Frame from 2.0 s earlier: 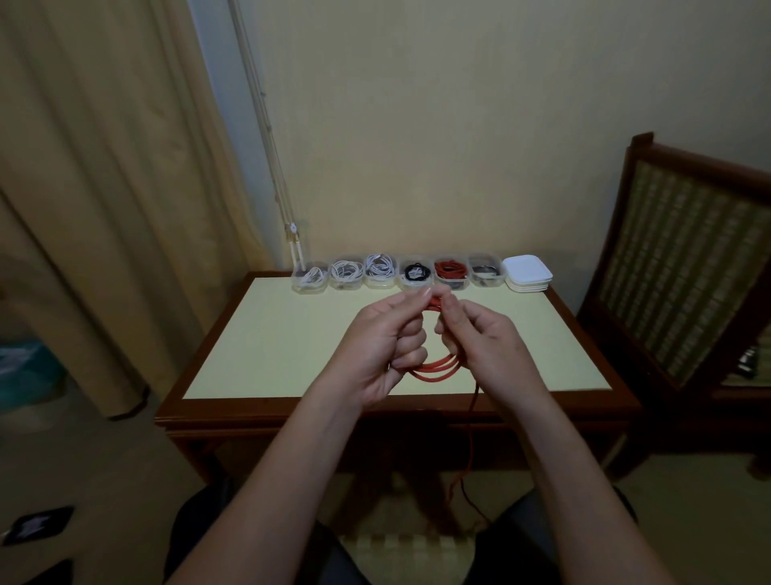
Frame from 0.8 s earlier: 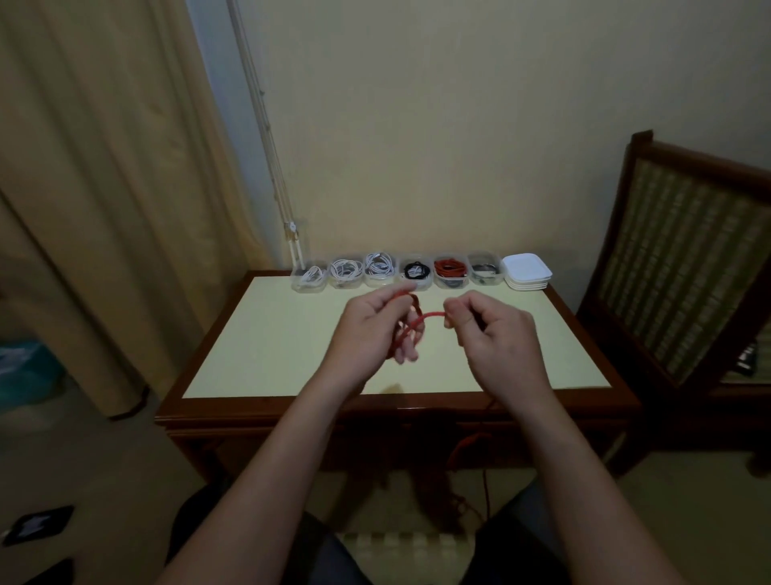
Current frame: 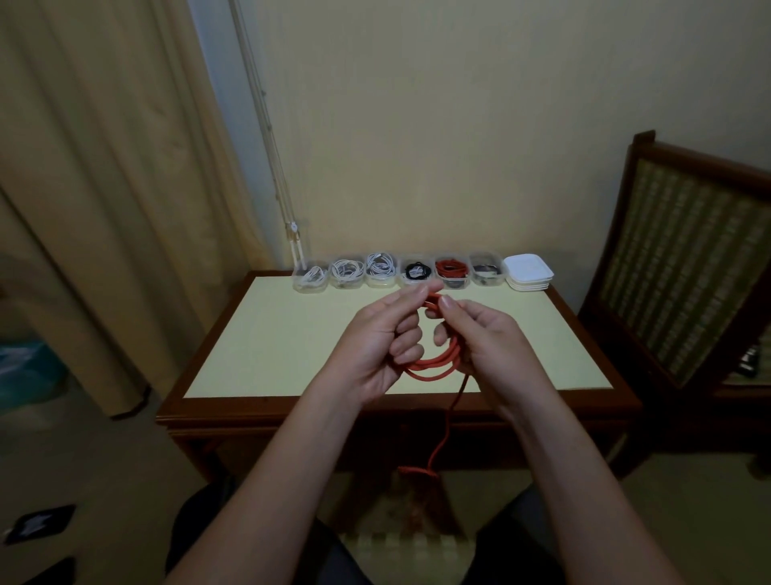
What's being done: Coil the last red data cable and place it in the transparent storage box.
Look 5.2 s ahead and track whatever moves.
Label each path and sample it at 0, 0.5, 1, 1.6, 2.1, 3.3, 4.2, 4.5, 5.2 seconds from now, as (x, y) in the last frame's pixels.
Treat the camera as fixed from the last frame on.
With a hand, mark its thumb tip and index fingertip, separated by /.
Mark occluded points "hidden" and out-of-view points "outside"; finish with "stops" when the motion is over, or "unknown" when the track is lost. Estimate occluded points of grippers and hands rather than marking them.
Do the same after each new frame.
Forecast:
red data cable: (431, 343) (398, 325) (337, 306) (434, 353) (437, 354) (324, 298) (438, 350) (439, 353) (373, 304)
left hand: (428, 293)/(443, 287) (383, 281)/(398, 278) (308, 278)/(320, 268) (421, 304)/(449, 314) (432, 315)/(447, 307) (299, 273)/(310, 260) (430, 304)/(447, 297) (434, 306)/(452, 304) (350, 266)/(366, 255)
right hand: (443, 296)/(427, 314) (460, 307)/(461, 330) (472, 335)/(475, 353) (464, 289)/(460, 325) (440, 318)/(429, 321) (473, 349)/(475, 364) (445, 294)/(422, 309) (449, 294)/(428, 314) (468, 339)/(462, 357)

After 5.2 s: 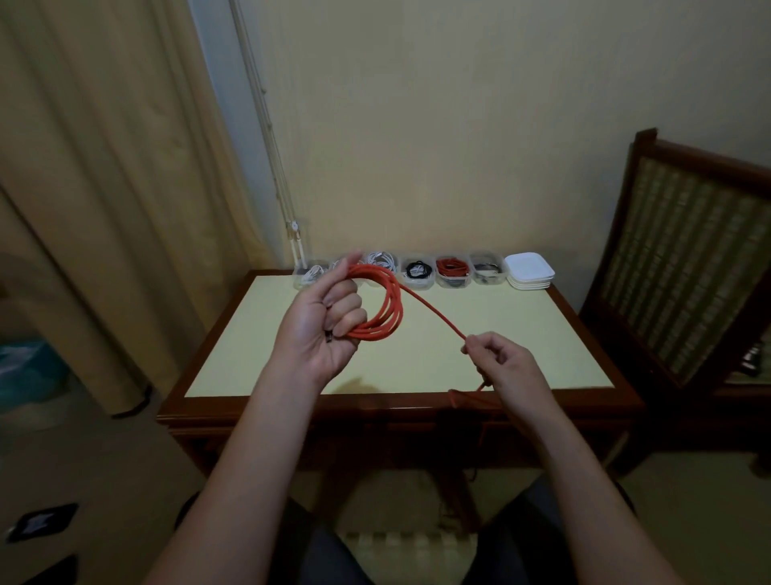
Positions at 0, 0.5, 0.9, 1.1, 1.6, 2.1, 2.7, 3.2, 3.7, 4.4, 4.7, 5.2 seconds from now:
red data cable: (373, 303) (376, 306) (426, 361) (417, 352) (397, 339) (380, 341) (391, 347) (412, 341) (393, 347) (346, 329) (332, 320) (317, 316)
left hand: (350, 264)/(366, 254) (355, 280)/(359, 262) (424, 316)/(440, 317) (422, 309)/(431, 310) (392, 302)/(399, 295) (385, 307)/(387, 299) (415, 314)/(415, 311) (452, 336)/(446, 338) (404, 324)/(408, 333) (349, 290)/(356, 301) (332, 277)/(338, 288) (307, 273)/(314, 281)
right hand: (469, 338)/(463, 356) (444, 366)/(448, 387) (431, 318)/(431, 334) (450, 308)/(435, 322) (453, 333)/(444, 331) (507, 316)/(498, 319) (479, 309)/(465, 321) (460, 310)/(457, 315) (493, 305)/(483, 327) (481, 339)/(498, 370) (483, 340)/(509, 383) (505, 344)/(508, 381)

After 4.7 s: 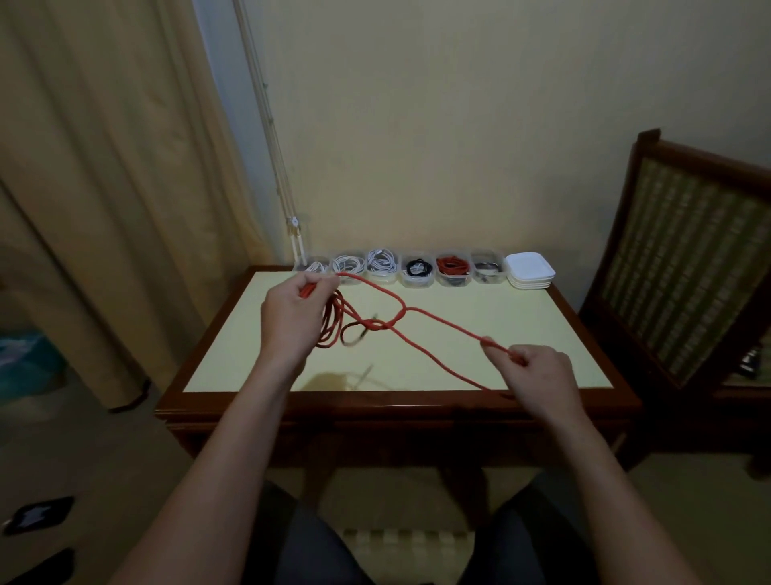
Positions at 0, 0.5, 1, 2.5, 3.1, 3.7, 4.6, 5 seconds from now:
red data cable: (333, 316) (317, 312) (331, 316) (374, 309) (386, 302) (395, 332) (372, 359) (379, 345)
left hand: (333, 273)/(339, 284) (308, 268)/(315, 276) (329, 271)/(335, 284) (381, 281)/(382, 288) (389, 257)/(392, 262) (430, 309)/(418, 313) (418, 325)/(390, 357) (424, 304)/(395, 337)
right hand: (484, 338)/(509, 381) (505, 343)/(508, 380) (477, 357)/(490, 368) (522, 307)/(512, 328) (409, 349)/(412, 350) (436, 317)/(433, 329) (452, 326)/(484, 335) (513, 266)/(503, 319)

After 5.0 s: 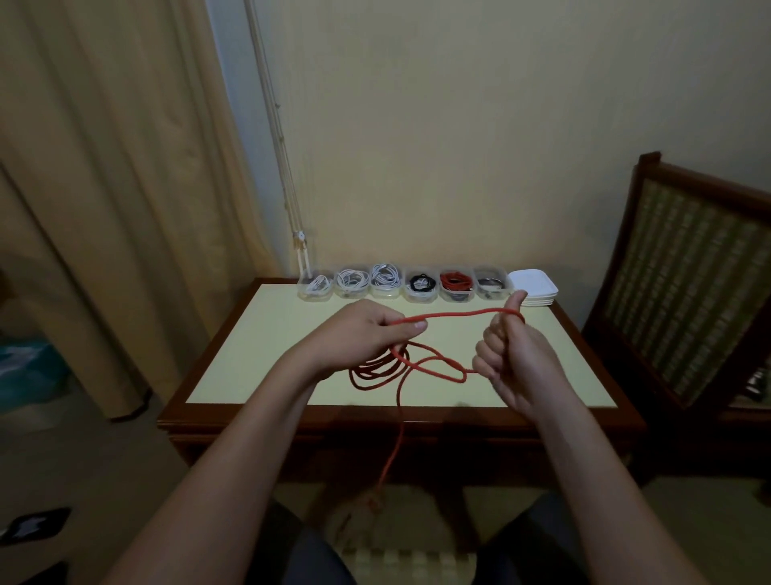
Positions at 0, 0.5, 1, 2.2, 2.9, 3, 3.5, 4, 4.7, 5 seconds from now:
red data cable: (383, 361) (364, 337) (419, 336) (392, 294) (327, 269) (339, 276) (425, 348) (431, 342) (430, 327) (398, 295)
left hand: (427, 321)/(398, 353) (393, 297)/(371, 323) (410, 281)/(430, 288) (369, 247)/(384, 254) (300, 239)/(309, 229) (322, 241)/(328, 233) (428, 300)/(448, 304) (433, 306)/(448, 295) (428, 288)/(444, 282) (382, 256)/(388, 249)
right hand: (515, 286)/(506, 337) (500, 317)/(528, 348) (463, 289)/(440, 307) (470, 290)/(472, 314) (477, 339)/(483, 355) (458, 344)/(464, 361) (438, 299)/(451, 313) (441, 327)/(436, 307) (435, 299)/(431, 310) (454, 318)/(441, 338)

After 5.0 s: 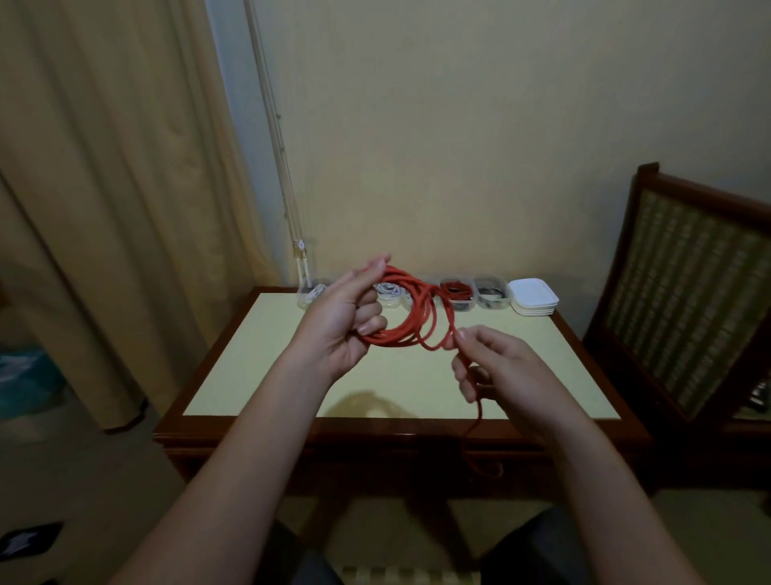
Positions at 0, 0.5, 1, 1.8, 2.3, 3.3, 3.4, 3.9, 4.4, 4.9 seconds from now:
red data cable: (401, 308) (407, 344) (411, 348) (412, 355) (383, 343) (401, 327) (397, 319) (437, 338) (436, 339) (374, 288)
left hand: (384, 268)/(391, 261) (428, 295)/(428, 303) (436, 299)/(438, 313) (442, 329)/(448, 320) (393, 330)/(400, 321) (409, 284)/(411, 286) (409, 290)/(404, 278) (437, 307)/(442, 306) (438, 286)/(457, 293) (355, 255)/(367, 247)
right hand: (458, 331)/(445, 351) (448, 318)/(455, 334) (454, 314)/(453, 330) (447, 337)/(456, 342) (524, 289)/(534, 328) (456, 362)/(430, 332) (453, 411)/(426, 353) (445, 317)/(432, 321) (448, 300)/(430, 308) (481, 329)/(485, 342)

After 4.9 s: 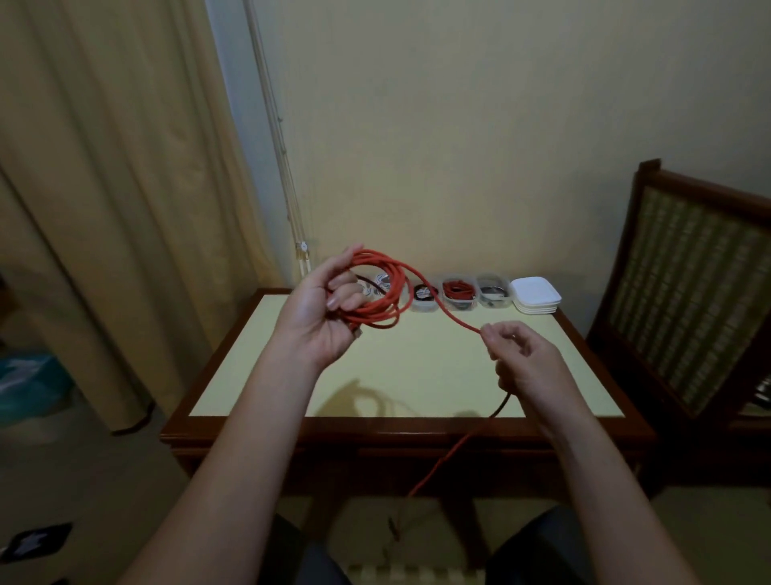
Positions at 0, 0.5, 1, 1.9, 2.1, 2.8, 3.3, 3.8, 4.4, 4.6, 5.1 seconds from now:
red data cable: (375, 288) (379, 299) (444, 348) (447, 339) (452, 338) (417, 314) (358, 288) (409, 327) (443, 346) (446, 341) (443, 336)
left hand: (356, 255)/(368, 248) (375, 272)/(367, 255) (445, 299)/(457, 303) (443, 291)/(454, 290) (445, 283)/(465, 287) (381, 257)/(406, 263) (336, 256)/(342, 248) (419, 297)/(416, 277) (441, 295)/(453, 291) (445, 305)/(463, 293) (443, 291)/(452, 286)
right hand: (481, 328)/(486, 340) (457, 355)/(459, 373) (461, 303)/(469, 316) (462, 287)/(446, 315) (467, 285)/(447, 309) (475, 289)/(468, 319) (495, 330)/(499, 344) (436, 324)/(445, 355) (432, 327)/(432, 310) (426, 350)/(427, 325) (450, 294)/(439, 320)

